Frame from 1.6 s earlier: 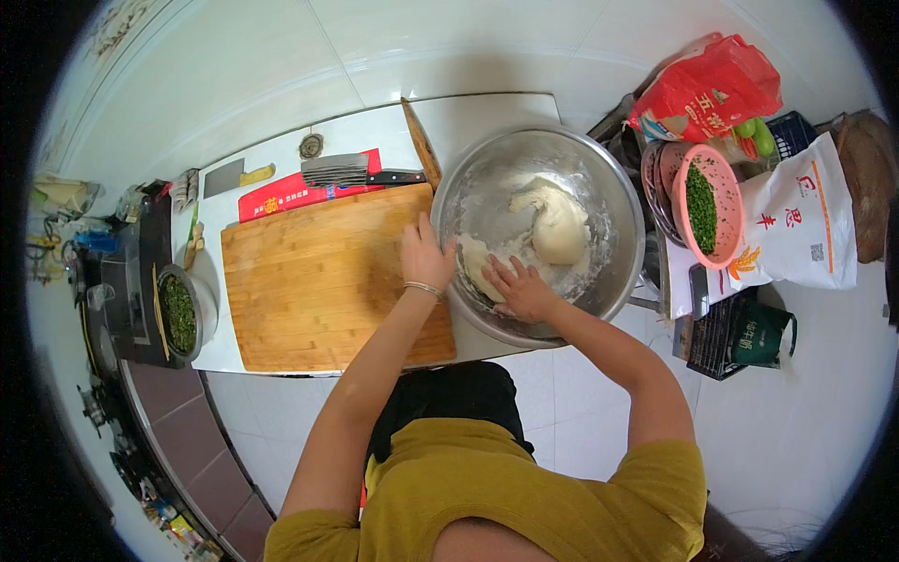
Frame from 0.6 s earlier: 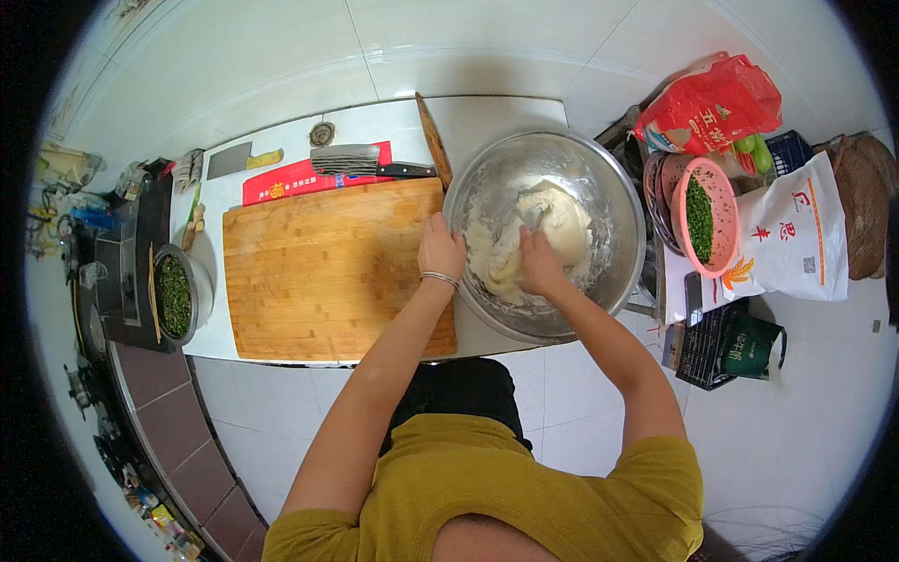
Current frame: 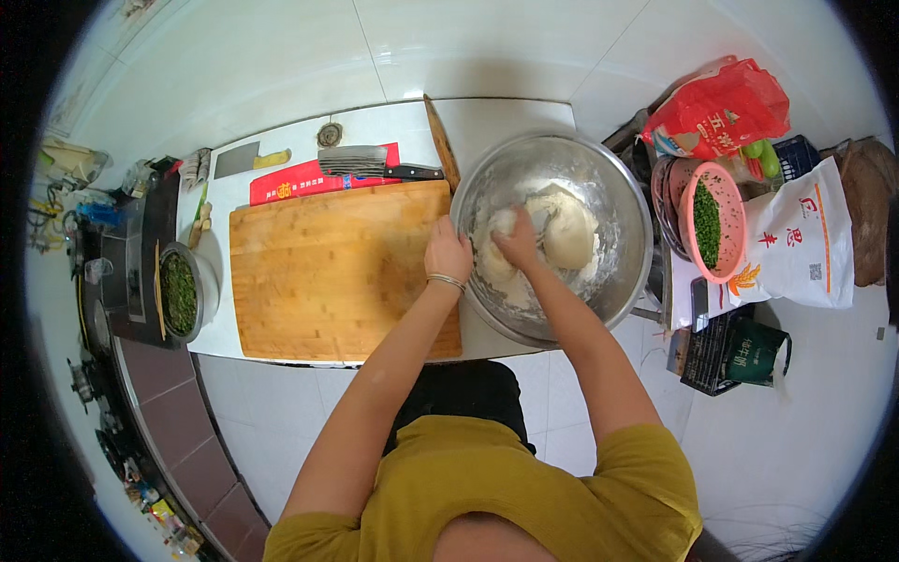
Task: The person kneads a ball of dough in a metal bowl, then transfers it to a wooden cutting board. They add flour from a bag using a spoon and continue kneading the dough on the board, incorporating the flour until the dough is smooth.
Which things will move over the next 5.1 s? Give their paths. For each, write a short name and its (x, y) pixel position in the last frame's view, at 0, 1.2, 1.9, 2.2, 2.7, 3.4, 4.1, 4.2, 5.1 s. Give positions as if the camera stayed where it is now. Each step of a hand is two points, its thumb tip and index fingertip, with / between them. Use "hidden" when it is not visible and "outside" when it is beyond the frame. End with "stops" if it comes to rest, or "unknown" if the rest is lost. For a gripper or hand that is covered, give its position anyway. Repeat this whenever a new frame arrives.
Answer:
right hand: (491, 237)/(510, 202) (483, 218)/(498, 224) (479, 243)/(487, 237) (507, 203)/(509, 217) (469, 243)/(477, 237) (506, 238)/(518, 250) (497, 203)/(505, 211) (508, 210)/(512, 223) (514, 205)/(516, 215)

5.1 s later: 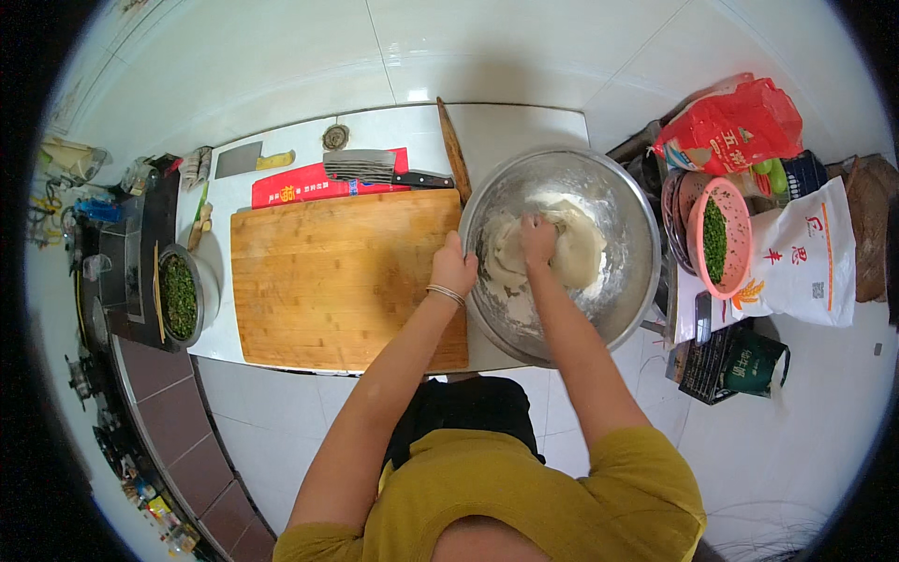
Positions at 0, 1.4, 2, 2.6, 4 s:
kneaded lump of white dough: (510, 256) (508, 275) (503, 276) (508, 268) (510, 278)
right hand: (526, 218)/(526, 227) (481, 264)/(488, 261) (497, 241)/(505, 257) (491, 223)/(499, 231) (528, 259)/(538, 263)

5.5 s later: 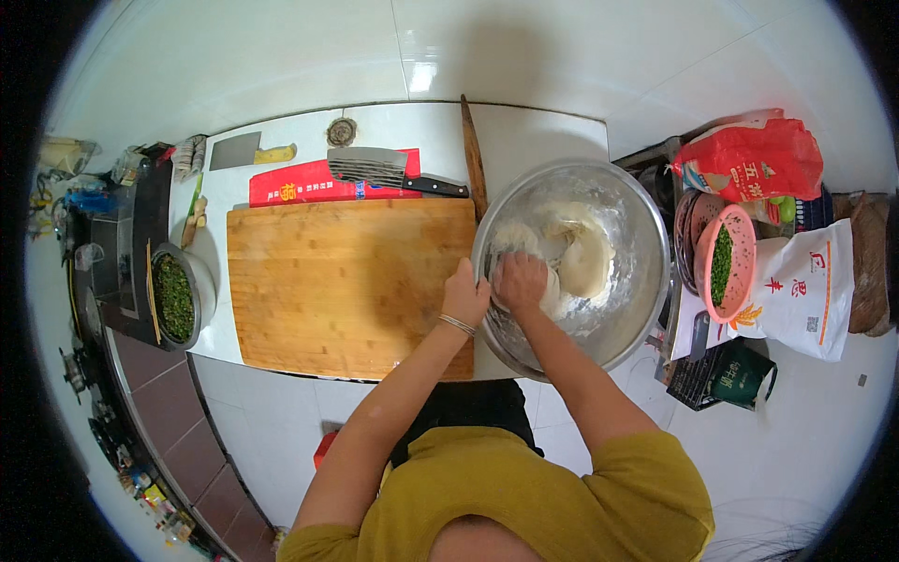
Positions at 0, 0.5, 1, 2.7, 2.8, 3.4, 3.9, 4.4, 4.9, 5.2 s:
kneaded lump of white dough: (527, 285) (515, 280) (526, 270) (521, 283) (520, 282) (530, 279) (538, 270) (525, 259) (555, 270) (545, 290)
left hand: (482, 278)/(474, 271) (484, 268)/(474, 262) (484, 280)/(475, 273) (484, 279)/(475, 274) (484, 279)/(475, 274) (505, 275)/(493, 257) (529, 252)/(523, 252) (517, 249)/(510, 249) (570, 296)/(548, 254) (564, 313)/(533, 260)
right hand: (503, 267)/(509, 265) (522, 248)/(530, 259) (498, 227)/(505, 234) (497, 284)/(497, 272) (498, 282)/(498, 270) (542, 252)/(543, 253) (546, 250)/(543, 255) (531, 248)/(536, 246) (574, 244)/(576, 252) (559, 245)/(560, 248)

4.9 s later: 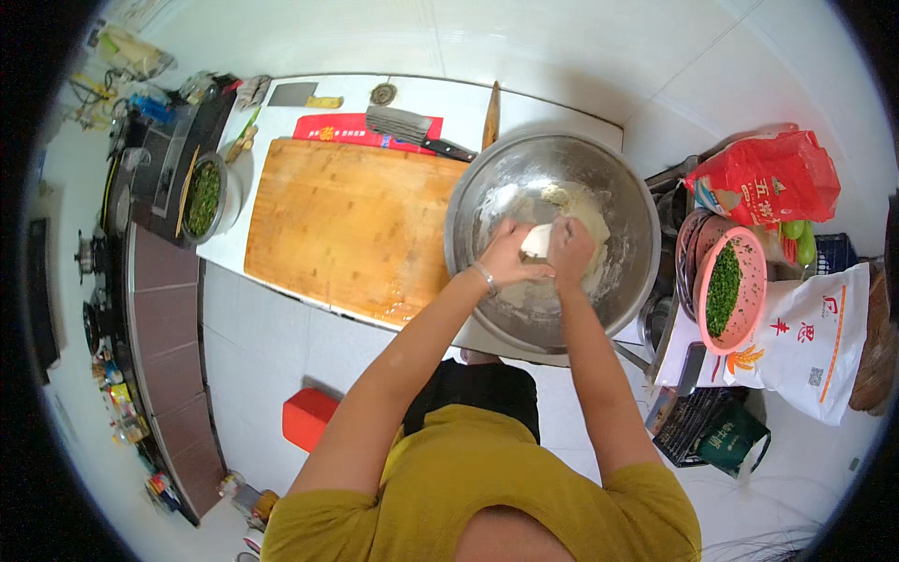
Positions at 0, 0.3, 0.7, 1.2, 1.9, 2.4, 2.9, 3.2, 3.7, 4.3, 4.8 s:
kneaded lump of white dough: (537, 242) (501, 227) (337, 253) (334, 234) (341, 240) stops
left hand: (546, 270)/(533, 227) (517, 255)/(497, 201) (343, 258)/(351, 228) (328, 229)/(333, 222) (337, 210)/(341, 218) (341, 215)/(344, 211) (335, 210)/(338, 214) (335, 226)/(337, 220) (347, 190)/(350, 204) (333, 228)/(336, 226) (338, 207)/(341, 217)
right hand: (557, 219)/(561, 229) (512, 178)/(520, 189) (345, 201)/(354, 219) (342, 220)/(348, 224) (354, 206)/(355, 223) (353, 213)/(364, 215) (351, 214)/(360, 222) (350, 232)/(359, 232) (361, 183)/(368, 209) (348, 228)/(358, 232) (352, 205)/(362, 220)

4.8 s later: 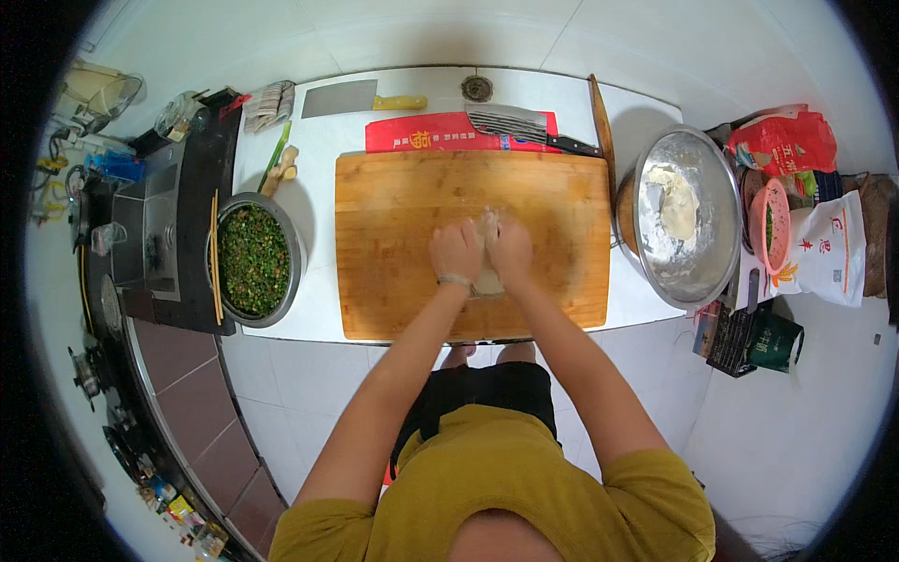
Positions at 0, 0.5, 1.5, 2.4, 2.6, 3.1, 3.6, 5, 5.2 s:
kneaded lump of white dough: (486, 263) (478, 268) (480, 270) (474, 277) (472, 269) (481, 254) (477, 277) (487, 281) (487, 281)
left hand: (472, 228)/(468, 239) (475, 267)/(471, 259) (477, 273)/(471, 262) (477, 280)/(472, 267) (475, 273)/(471, 262) (469, 226)/(464, 236) (480, 279)/(475, 264) (372, 281)/(344, 266) (373, 289)/(344, 274)
right hand: (487, 223)/(494, 236) (483, 268)/(493, 262) (487, 267)/(493, 265) (485, 277)/(492, 271) (485, 271)/(492, 264) (493, 218)/(499, 227) (489, 271)/(494, 270) (553, 265)/(571, 236) (555, 265)/(569, 236)

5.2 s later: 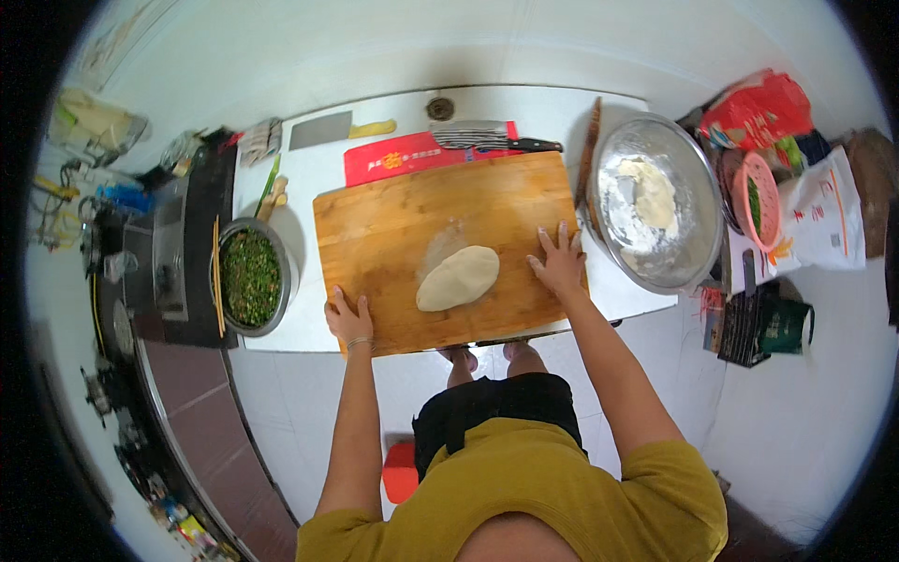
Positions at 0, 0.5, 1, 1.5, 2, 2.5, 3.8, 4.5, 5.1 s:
wooden cutting board: (448, 253) (484, 270) stops
left hand: (362, 299)/(336, 286) (445, 281)/(429, 264) (699, 340)/(702, 328) (741, 293)/(740, 278) (745, 274)/(745, 264) (813, 257)/(814, 248) (847, 201)/(845, 204) (848, 203)/(846, 206) (849, 215)/(845, 218)
right hand: (531, 261)/(542, 231) (582, 330)/(592, 314) (709, 389)/(717, 383) (750, 376)/(755, 372) (780, 341)/(784, 337) (863, 278)/(865, 271) (847, 188)/(840, 197) (848, 211)/(844, 214) (848, 211)/(849, 205)

